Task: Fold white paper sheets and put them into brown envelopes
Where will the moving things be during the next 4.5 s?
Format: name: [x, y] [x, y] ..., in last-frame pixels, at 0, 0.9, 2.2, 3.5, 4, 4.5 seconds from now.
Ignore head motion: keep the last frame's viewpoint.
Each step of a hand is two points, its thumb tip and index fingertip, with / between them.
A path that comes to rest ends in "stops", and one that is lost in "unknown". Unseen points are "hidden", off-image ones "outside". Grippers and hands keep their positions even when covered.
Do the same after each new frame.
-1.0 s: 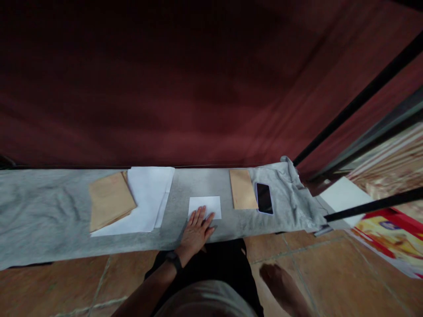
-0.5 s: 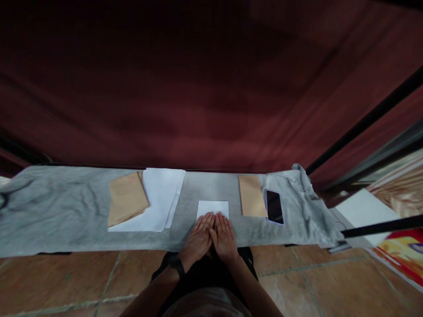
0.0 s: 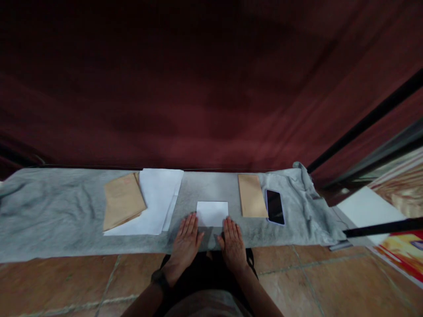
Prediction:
left hand: [203, 233]/[201, 216] [208, 224]/[207, 210] [209, 218]/[207, 205] [213, 217]/[208, 204] [201, 219]/[196, 207] [223, 234]/[223, 220]
right hand: [219, 237]/[224, 221] [218, 218]/[220, 206] [218, 218]/[221, 205] [222, 231]/[224, 217] [223, 234]/[226, 220] [227, 237]/[227, 223]

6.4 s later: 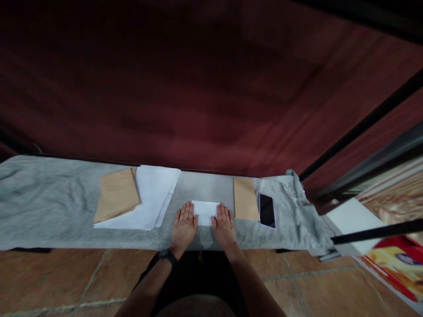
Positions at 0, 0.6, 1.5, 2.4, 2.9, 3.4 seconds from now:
left hand: [195, 218]/[192, 205] [208, 218]/[209, 205] [193, 213]/[195, 204] [200, 214]/[194, 203] [192, 218]/[199, 205] [201, 228]/[200, 214]
right hand: [214, 219]/[219, 206] [214, 220]/[216, 208] [203, 230]/[208, 215] [217, 211]/[212, 208] [205, 223]/[204, 212] [207, 223]/[209, 211]

